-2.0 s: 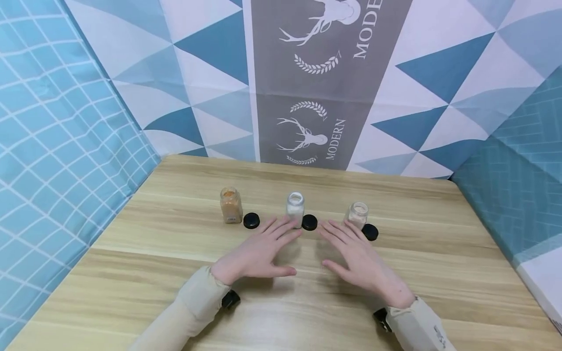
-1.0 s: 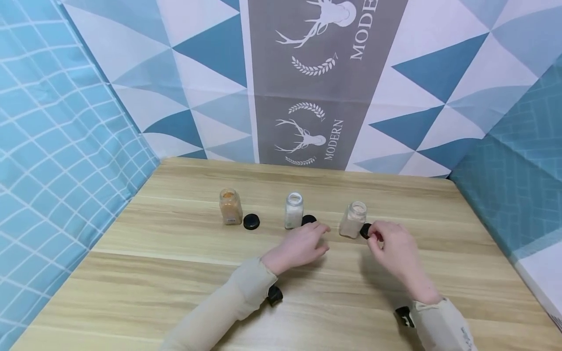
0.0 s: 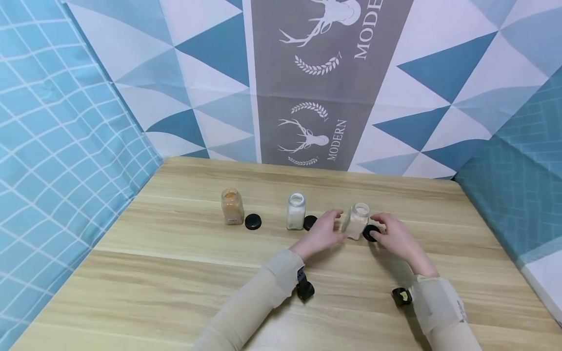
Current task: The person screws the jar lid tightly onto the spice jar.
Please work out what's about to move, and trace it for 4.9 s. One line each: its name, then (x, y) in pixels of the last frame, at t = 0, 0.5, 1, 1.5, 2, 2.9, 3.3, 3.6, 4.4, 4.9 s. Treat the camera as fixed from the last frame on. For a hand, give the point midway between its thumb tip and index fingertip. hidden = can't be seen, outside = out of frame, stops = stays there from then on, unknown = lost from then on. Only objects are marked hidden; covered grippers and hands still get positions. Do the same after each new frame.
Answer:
black jar lid: (371, 233) (371, 232) (371, 231) (372, 231) (376, 226) (387, 213) (384, 210) (381, 209) (367, 210) (362, 210)
right hand: (368, 225) (367, 227) (366, 231) (367, 232) (373, 224) (383, 209) (382, 205) (378, 204) (361, 208) (357, 210)

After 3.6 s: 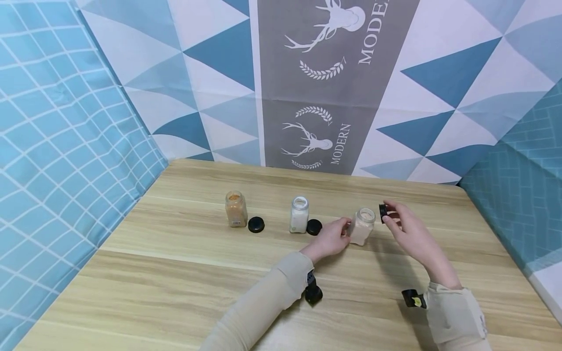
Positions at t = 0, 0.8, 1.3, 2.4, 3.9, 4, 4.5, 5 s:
black jar lid: (385, 212) (370, 212) (367, 213) stops
right hand: (382, 208) (365, 211) (361, 213) stops

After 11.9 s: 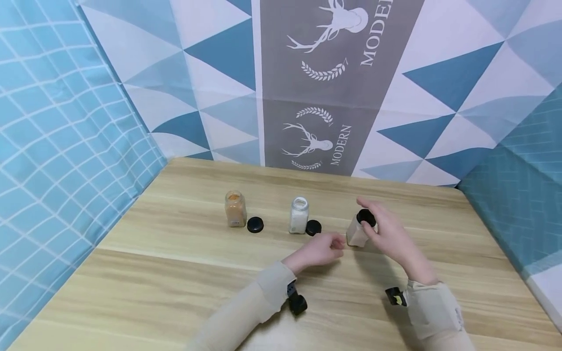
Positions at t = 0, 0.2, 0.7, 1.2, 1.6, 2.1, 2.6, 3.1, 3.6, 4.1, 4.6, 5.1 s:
black jar lid: (313, 227) (313, 227) (313, 227) (313, 227) (313, 227) (315, 227) (317, 221) (317, 204) (304, 196) (300, 202) stops
left hand: (340, 249) (325, 254) (291, 249) (281, 224) (288, 220) stops
right hand: (358, 210) (348, 208) (321, 218) (312, 224) (310, 227) (309, 229) (312, 221) (314, 203) (302, 198) (295, 202) (296, 205) (301, 205)

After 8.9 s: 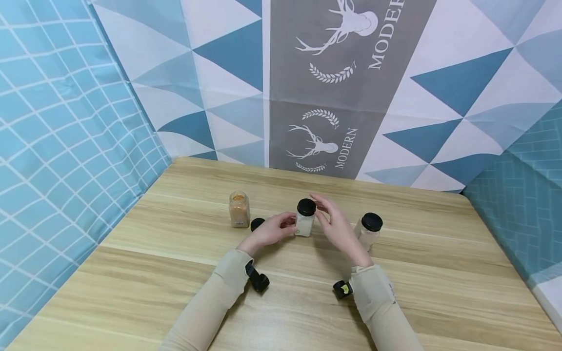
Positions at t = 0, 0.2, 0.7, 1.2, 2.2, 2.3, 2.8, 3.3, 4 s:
left hand: (293, 222) (294, 223) (294, 223) (294, 223) (295, 224) (295, 223) (289, 231) (253, 240) (226, 217)
right hand: (308, 204) (309, 204) (308, 204) (306, 205) (305, 207) (306, 208) (299, 205) (276, 209) (251, 224)

